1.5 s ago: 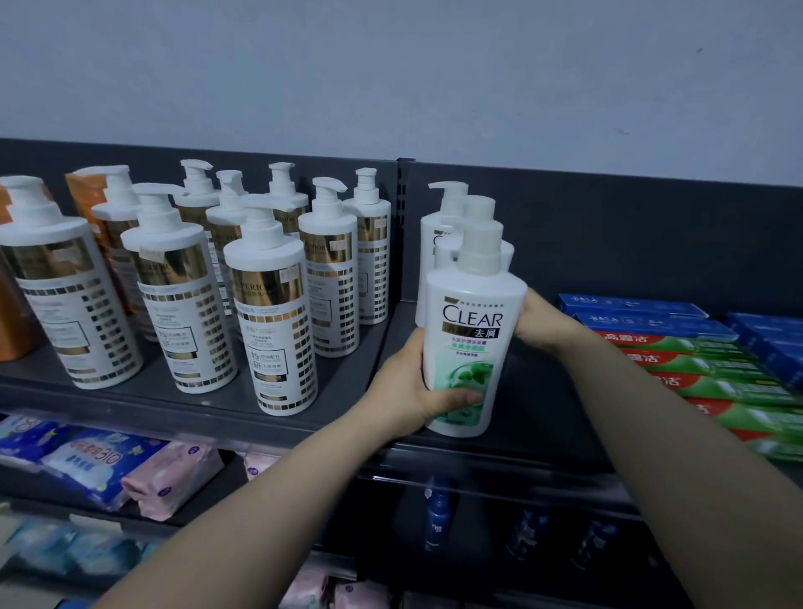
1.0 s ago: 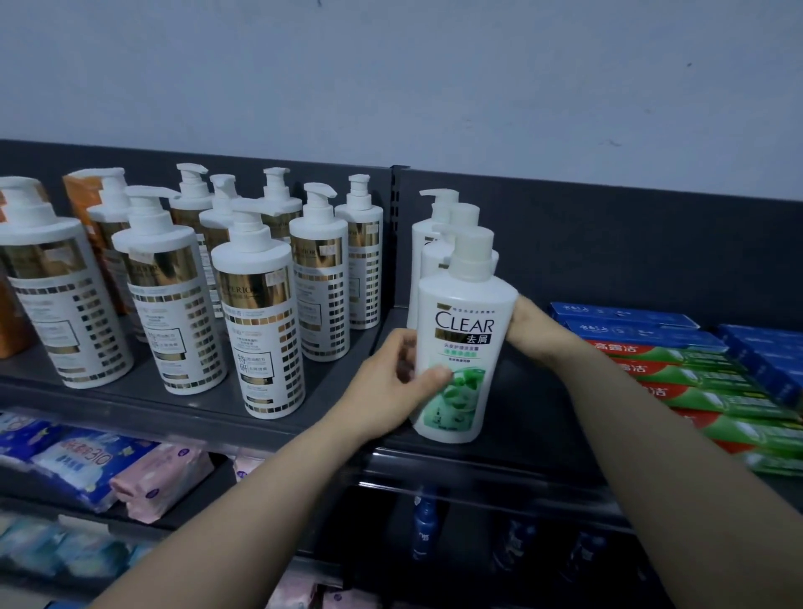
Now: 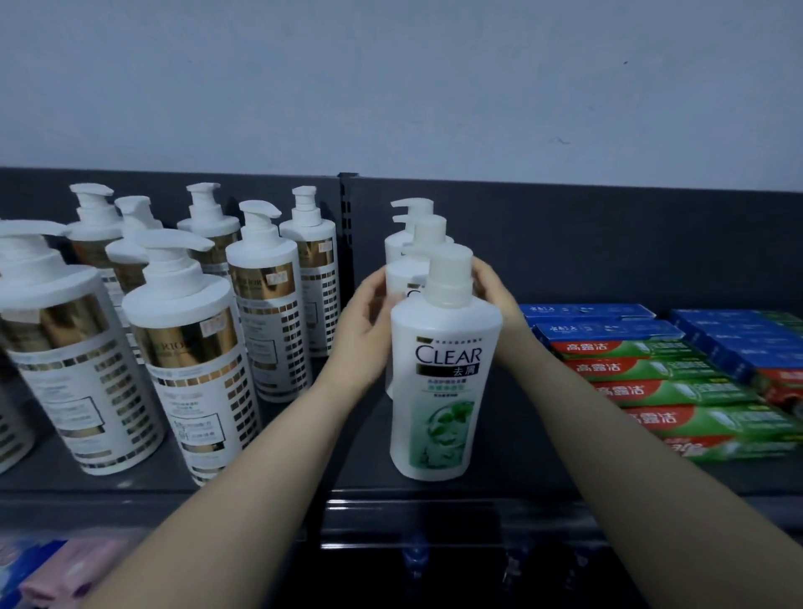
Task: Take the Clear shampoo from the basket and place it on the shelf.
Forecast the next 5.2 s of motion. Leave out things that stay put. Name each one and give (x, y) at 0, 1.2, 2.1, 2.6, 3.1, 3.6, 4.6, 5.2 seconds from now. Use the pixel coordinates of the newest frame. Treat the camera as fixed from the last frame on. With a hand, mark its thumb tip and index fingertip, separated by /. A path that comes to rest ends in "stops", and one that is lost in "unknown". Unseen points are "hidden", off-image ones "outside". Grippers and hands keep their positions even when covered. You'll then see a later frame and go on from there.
white and green Clear shampoo bottle: (408, 283) (376, 364) stops
white and gold pump bottle: (194, 370) (194, 370) (275, 367) (292, 363) (301, 374) (301, 374) (287, 367) (282, 404)
white and gold pump bottle: (270, 308) (270, 308) (262, 258) (262, 267) (278, 276) (286, 280) (236, 317) (236, 317)
white and gold pump bottle: (314, 276) (314, 276) (314, 276) (314, 276) (287, 228) (274, 233) (256, 271) (256, 271)
left hand: (408, 293)/(403, 264) (212, 399)/(121, 332) (263, 441)/(256, 365) (263, 414)/(258, 349) (271, 321)/(260, 281) (287, 337)/(281, 294) (269, 437)/(276, 361) (96, 405)/(53, 329)
right hand: (446, 278)/(443, 263) (295, 381)/(306, 298) (259, 255)/(260, 207) (256, 241)/(255, 184) (298, 222)/(306, 199) (287, 222)/(287, 206) (219, 261)/(213, 247) (50, 183)/(65, 141)

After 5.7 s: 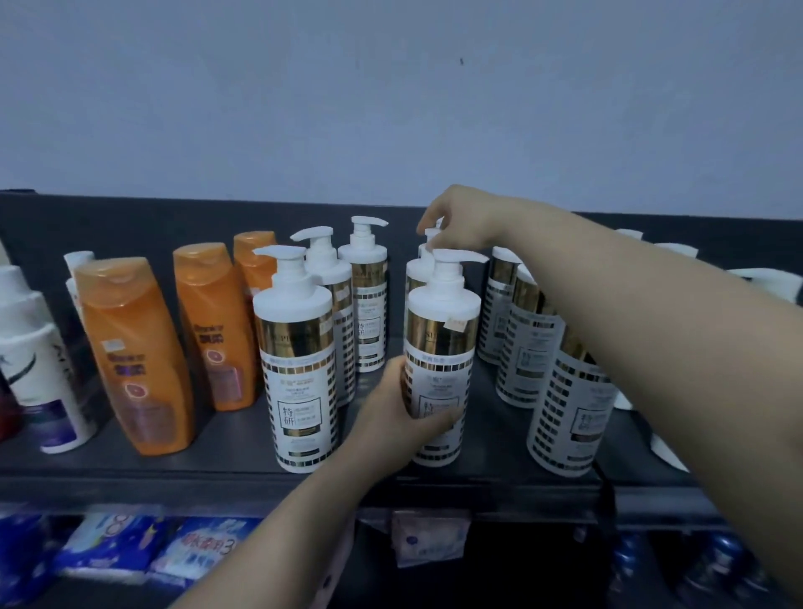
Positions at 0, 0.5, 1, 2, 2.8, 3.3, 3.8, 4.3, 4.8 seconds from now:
white and gold pump bottle: (439, 364) (456, 366) (455, 368) (453, 375) stops
white and gold pump bottle: (420, 276) (428, 283) (425, 309) stops
white and gold pump bottle: (429, 249) (429, 249) (431, 253) (410, 293) stops
white and gold pump bottle: (297, 370) (297, 370) (297, 370) (297, 370) (299, 368) (330, 368) (325, 372) (322, 372) (329, 371)
white and gold pump bottle: (334, 314) (334, 314) (334, 314) (334, 314) (345, 285) (352, 278) (354, 278) (354, 283) (345, 281)
left hand: (461, 413)/(433, 365) (479, 419)/(443, 370) (451, 377)/(429, 337) (441, 401)/(410, 326) (327, 406)/(300, 349) (357, 411)/(326, 356) (346, 407)/(332, 357) (340, 415)/(323, 356) (343, 432)/(330, 375)
right hand: (426, 249)/(418, 235) (438, 247)/(430, 239) (434, 206)/(430, 189) (417, 212)/(419, 185) (327, 243)/(320, 249) (347, 242)/(335, 254) (333, 241)/(333, 250) (332, 242)/(323, 249) (346, 248)/(322, 248)

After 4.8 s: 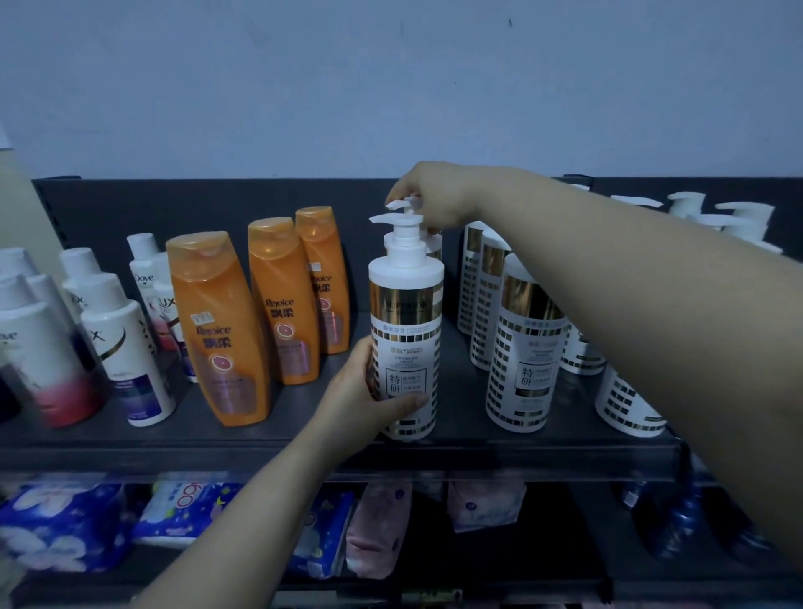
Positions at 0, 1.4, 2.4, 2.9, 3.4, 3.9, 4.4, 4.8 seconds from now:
white and gold pump bottle: (406, 339) (387, 344) stops
white and gold pump bottle: (414, 251) (322, 295) stops
white and gold pump bottle: (433, 249) (396, 224) (293, 259) stops
orange Rejoice shampoo bottle: (220, 329) (220, 329) (220, 329) (236, 331) (249, 332) stops
orange Rejoice shampoo bottle: (285, 301) (285, 301) (285, 301) (272, 284) (260, 267) (242, 322) stops
orange Rejoice shampoo bottle: (325, 280) (325, 280) (325, 280) (325, 280) (325, 280) (312, 238) (282, 228) (284, 222)
left hand: (428, 397)/(406, 344) (365, 313)/(356, 285) (240, 308)/(203, 261) (247, 350)/(238, 316) (257, 356)/(259, 321) (253, 368)/(256, 330) (248, 363)/(258, 326) (253, 369)/(260, 332)
right hand: (414, 218)/(389, 219) (414, 208)/(410, 206) (281, 190)/(257, 154) unknown

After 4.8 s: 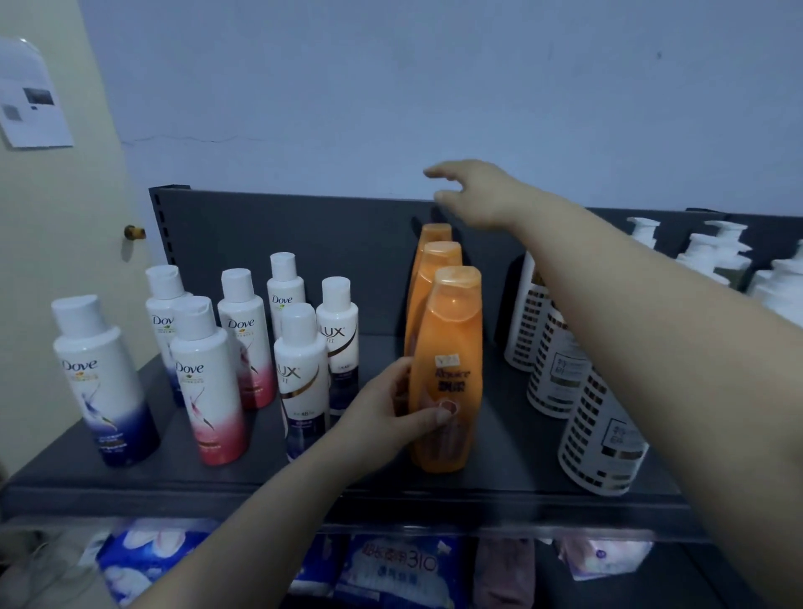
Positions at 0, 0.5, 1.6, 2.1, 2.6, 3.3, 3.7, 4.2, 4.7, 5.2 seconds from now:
orange Rejoice shampoo bottle: (448, 370) (451, 364) (425, 419) stops
white and purple Lux bottle: (302, 380) (302, 380) (309, 381) (335, 383) (333, 389) stops
white and purple Lux bottle: (338, 342) (338, 342) (338, 342) (322, 325) (319, 343) stops
white and pink Dove bottle: (207, 383) (207, 383) (207, 383) (207, 383) (207, 383) (230, 377) (243, 383) (250, 379) (227, 381) (227, 385)
white and pink Dove bottle: (246, 339) (246, 339) (246, 339) (246, 339) (246, 339) (244, 297) (237, 315) stops
white and pink Dove bottle: (286, 291) (286, 291) (286, 291) (286, 291) (286, 291) (286, 291) (286, 291) (264, 267) (252, 288) (252, 288)
white and blue Dove bottle: (104, 383) (104, 383) (104, 383) (104, 383) (104, 383) (104, 383) (104, 383) (104, 383) (104, 383) (123, 377)
left hand: (452, 413)/(443, 370) (444, 425)/(439, 385) (324, 426)/(310, 381) (346, 433)/(335, 386) (297, 435)/(273, 357) (236, 420)/(228, 383) (252, 428)/(237, 382) (248, 435)/(239, 384) (216, 431)/(196, 356) (132, 417)/(114, 370)
right hand: (437, 191)/(427, 169) (446, 386)/(474, 330) (317, 265)/(314, 217) (326, 299)/(324, 281) (280, 258)/(282, 213) (239, 291)/(236, 283) (234, 256)/(235, 226) (276, 268)/(269, 265) (232, 240)/(222, 211) (158, 284)/(152, 271)

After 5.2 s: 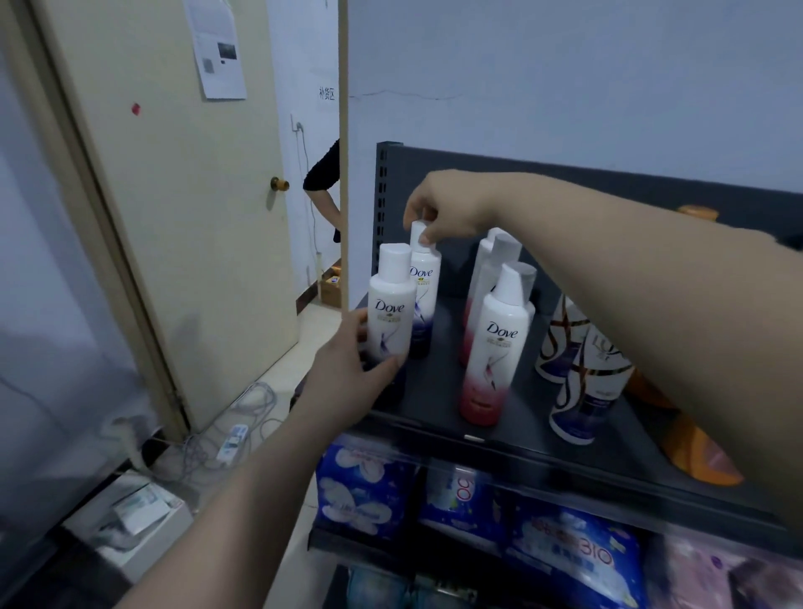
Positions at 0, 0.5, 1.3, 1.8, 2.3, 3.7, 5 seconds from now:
white and pink Dove bottle: (489, 283) (489, 283) (489, 283) (495, 266) (494, 268) (511, 297) (511, 297)
white and blue Dove bottle: (423, 286) (409, 258) (411, 276) stops
left hand: (400, 358)/(382, 312) (405, 357)/(383, 314) (476, 357)/(450, 278) (510, 386)/(489, 334) (510, 388)/(491, 336) (571, 313)/(615, 315) unknown
right hand: (422, 238)/(410, 224) (405, 232)/(392, 218) (496, 206)/(476, 181) (502, 245)/(489, 233) (504, 248)/(494, 239) (662, 336)/(651, 309) unknown

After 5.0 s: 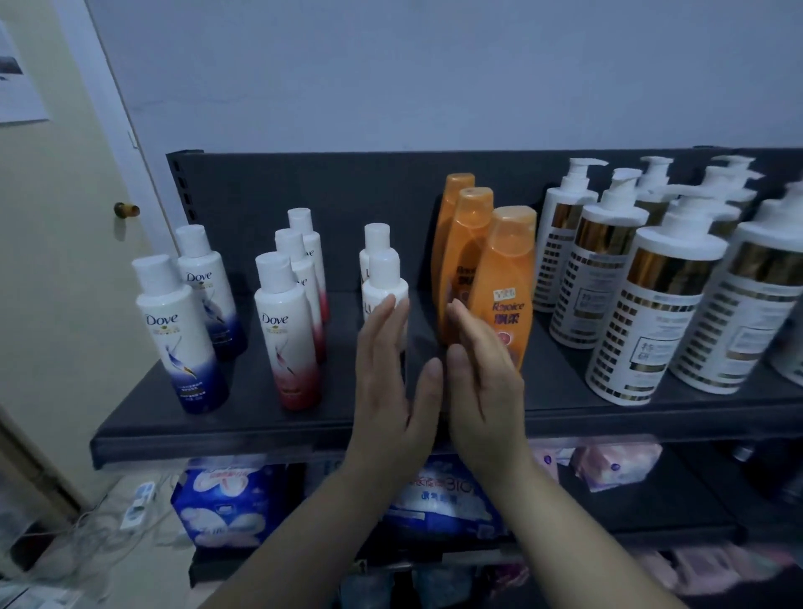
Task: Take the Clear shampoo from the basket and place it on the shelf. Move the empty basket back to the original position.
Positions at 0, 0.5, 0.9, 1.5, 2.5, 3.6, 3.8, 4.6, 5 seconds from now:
white and gold pump bottle: (652, 308) (652, 308) (652, 308) (663, 301) outside hidden hidden hidden hidden

